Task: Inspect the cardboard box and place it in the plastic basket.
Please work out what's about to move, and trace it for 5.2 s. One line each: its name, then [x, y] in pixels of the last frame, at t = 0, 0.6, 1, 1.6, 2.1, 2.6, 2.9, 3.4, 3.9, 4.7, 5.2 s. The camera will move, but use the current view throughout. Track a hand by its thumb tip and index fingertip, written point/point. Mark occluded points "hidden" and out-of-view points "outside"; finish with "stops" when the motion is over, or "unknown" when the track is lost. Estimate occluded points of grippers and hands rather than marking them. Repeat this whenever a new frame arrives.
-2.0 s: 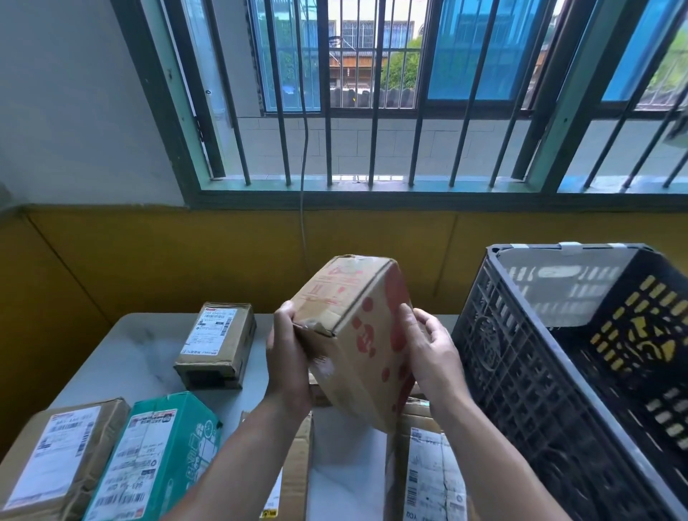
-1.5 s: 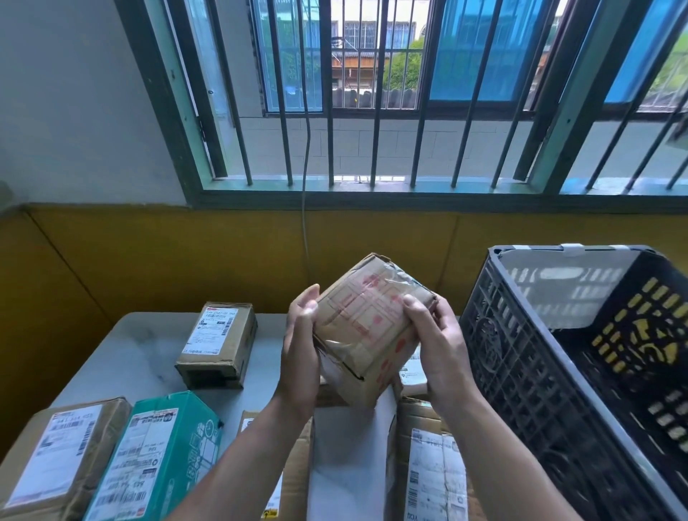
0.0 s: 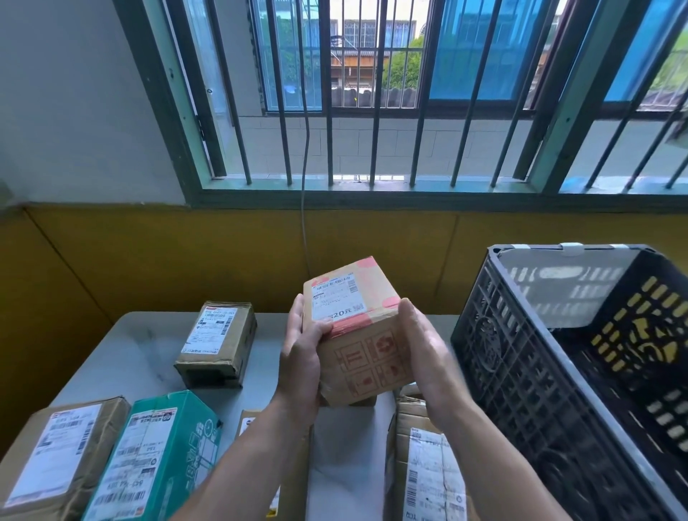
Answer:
cardboard box with red printed dots: [357, 331] [355, 315] [344, 319] [359, 347] [367, 338] [375, 319] [382, 310] [495, 297] [643, 281] [568, 334] [560, 343]
left hand: [332, 319]/[309, 287] [303, 302]/[316, 296] [266, 299]/[296, 308] [286, 297]/[312, 318] [264, 289]/[293, 309] [323, 290]/[311, 278] [318, 278]/[323, 271] [426, 254]/[447, 258] [642, 238]/[615, 238] [558, 318]/[532, 318] [542, 318]/[533, 323]
right hand: [404, 304]/[389, 296] [397, 314]/[403, 297] [402, 319]/[387, 324] [434, 291]/[414, 298] [439, 310]/[429, 299] [443, 291]/[445, 284] [460, 275]/[451, 267] [631, 249]/[605, 262] outside [640, 322]/[630, 314] [615, 333]/[603, 328]

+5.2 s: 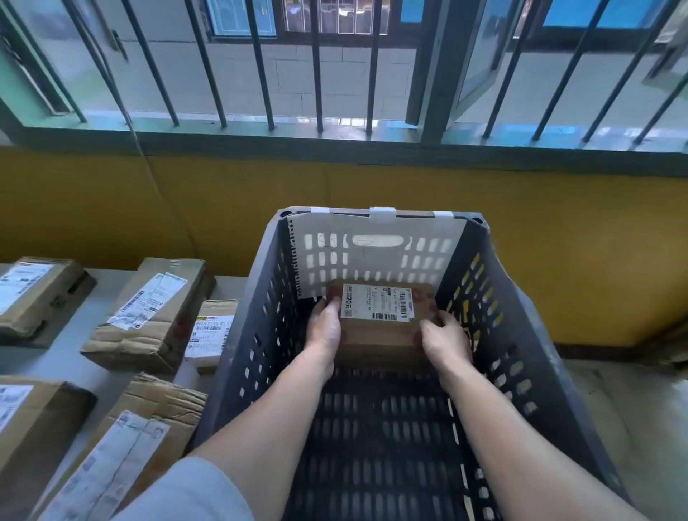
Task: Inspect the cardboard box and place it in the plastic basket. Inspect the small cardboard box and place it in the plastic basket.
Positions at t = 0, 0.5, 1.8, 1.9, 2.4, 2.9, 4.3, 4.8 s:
cardboard box with red printed dots: [383, 322] [381, 318] [404, 317] stops
small cardboard box with white label: [213, 335] [213, 335] [213, 335] [213, 335] [209, 337] [220, 330] [124, 302] [116, 314]
left hand: [341, 296]/[347, 299] [341, 291]/[342, 297] [120, 261]/[140, 255] [113, 276]/[128, 269] [173, 318]/[178, 315] [194, 327]/[208, 329] [71, 270]/[103, 262] [49, 262]/[97, 256]
right hand: [422, 317]/[423, 309] [418, 316]/[424, 304] [186, 244]/[198, 226] [155, 252]/[167, 237] [207, 323]/[234, 314] [215, 332]/[219, 332] [95, 277]/[140, 254] [92, 271]/[133, 253]

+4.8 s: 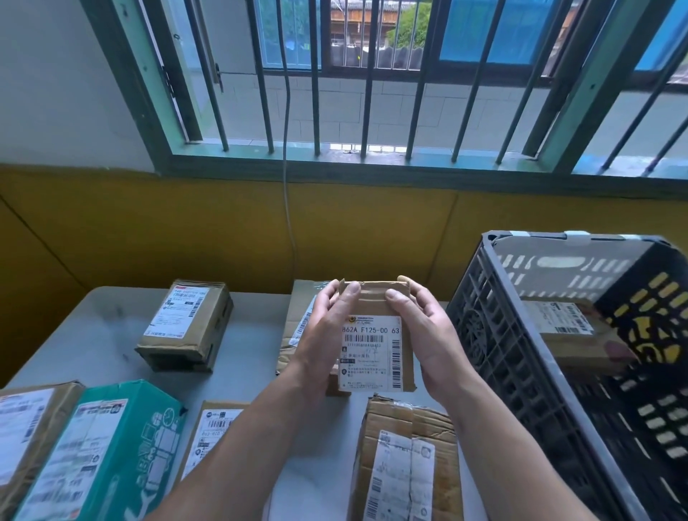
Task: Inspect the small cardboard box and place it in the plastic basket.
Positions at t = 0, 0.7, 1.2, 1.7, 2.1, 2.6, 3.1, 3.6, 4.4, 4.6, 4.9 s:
small cardboard box with white label: [373, 336] [373, 338] [373, 333] [374, 329] [373, 328] [383, 319] [378, 329] [377, 328] [376, 334] [379, 339] [379, 348]
left hand: [363, 286]/[347, 279] [357, 296]/[346, 272] [362, 302]/[351, 273] [352, 292]/[360, 284] [344, 283]/[359, 280] [363, 324]/[361, 285] [359, 302]/[365, 287] [362, 314]/[359, 279] [357, 304]/[353, 280] [352, 294]/[352, 290] [353, 293]/[351, 295]
right hand: [387, 294]/[393, 276] [382, 292]/[395, 267] [385, 301]/[395, 272] [386, 302]/[384, 285] [388, 295]/[384, 290] [400, 287]/[397, 282] [399, 284]/[397, 270] [396, 296]/[396, 280] [392, 302]/[393, 283] [395, 296]/[393, 287] [394, 293]/[392, 292]

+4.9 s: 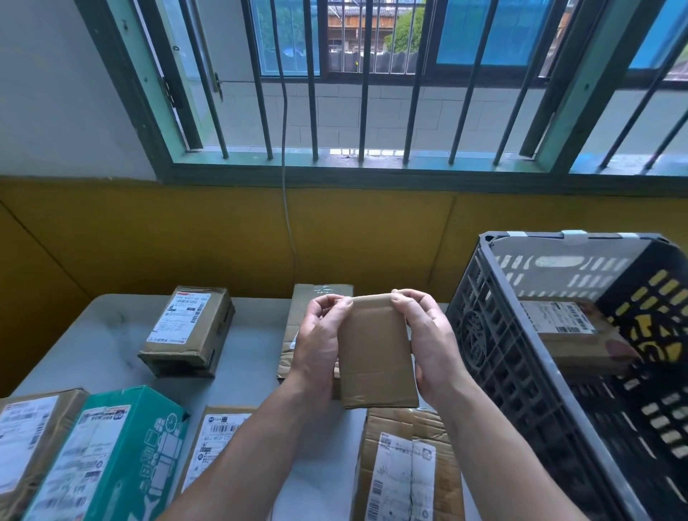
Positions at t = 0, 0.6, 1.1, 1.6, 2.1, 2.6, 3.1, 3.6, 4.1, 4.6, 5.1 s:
small cardboard box with white label: [376, 350] [370, 343] [370, 341] [365, 337] [372, 328] [372, 332] [371, 335] [372, 334] [374, 341] [375, 346] [374, 351]
left hand: [351, 296]/[349, 298] [381, 299]/[349, 291] [364, 297]/[360, 296] [357, 288]/[358, 288] [372, 303]/[351, 276] [356, 283]/[349, 286] [358, 295]/[352, 280] [369, 321]/[355, 284] [360, 319]/[353, 285] [359, 307]/[352, 292] [356, 289]/[356, 295]
right hand: [392, 295]/[390, 294] [380, 300]/[385, 284] [382, 309]/[387, 287] [383, 296]/[389, 285] [379, 304]/[399, 275] [382, 308]/[385, 287] [384, 289]/[390, 274] [383, 307]/[384, 284] [384, 316]/[386, 288] [386, 314]/[385, 296] [382, 311]/[386, 298]

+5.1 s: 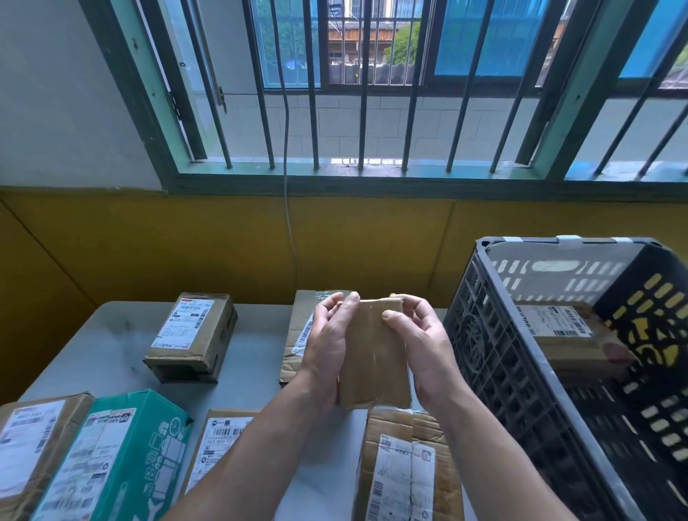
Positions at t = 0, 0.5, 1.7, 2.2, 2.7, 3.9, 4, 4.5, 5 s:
small cardboard box with white label: [373, 352] [374, 350] [353, 333] [342, 334] [405, 314] [631, 324] [640, 333] [647, 372] [623, 395]
left hand: [356, 293]/[356, 299] [362, 307]/[350, 291] [330, 292]/[312, 298] [308, 304]/[313, 307] [361, 283]/[371, 282] [607, 307]/[559, 283] [622, 319]/[577, 301] [619, 372]/[598, 363] [587, 381]/[565, 378]
right hand: [380, 313]/[385, 301] [380, 308]/[381, 284] [381, 316]/[383, 318] [370, 319]/[375, 321] [437, 293]/[443, 298] [651, 310]/[647, 312] [657, 310]/[652, 308] [638, 344]/[646, 313] [625, 372]/[627, 353]

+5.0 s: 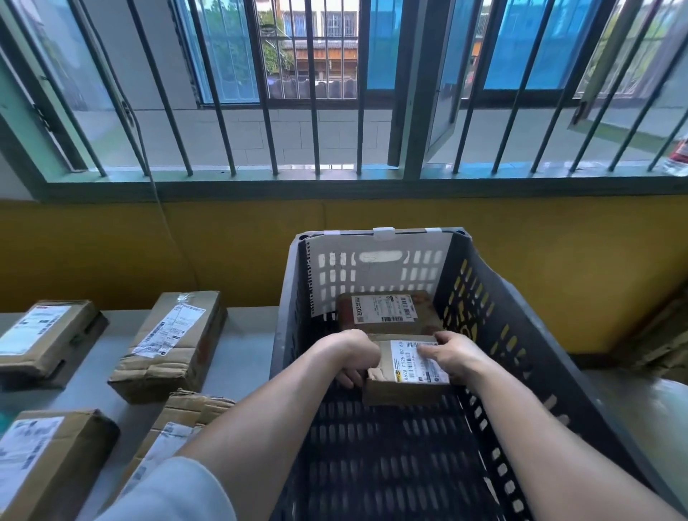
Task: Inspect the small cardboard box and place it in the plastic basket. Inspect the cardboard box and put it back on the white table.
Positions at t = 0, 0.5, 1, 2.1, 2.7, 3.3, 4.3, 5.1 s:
small cardboard box with white label: [406, 368] [404, 391] [399, 387] stops
long taped cardboard box with slanted label: [169, 344] [169, 344] [169, 344] [169, 344] [153, 337] [160, 315] [183, 295] [169, 309]
left hand: [369, 357]/[366, 358] [368, 374]/[369, 386] [389, 318]/[389, 313] [113, 328]/[115, 322] [124, 352]/[127, 353] [127, 323]/[127, 318] [140, 303]/[148, 292] [129, 274]/[149, 278]
right hand: [415, 348]/[434, 332] [426, 366]/[428, 356] [406, 308]/[402, 300] [158, 342]/[188, 330] [159, 360]/[155, 365] [172, 320]/[187, 312] [169, 291]/[221, 276] [157, 290]/[203, 269]

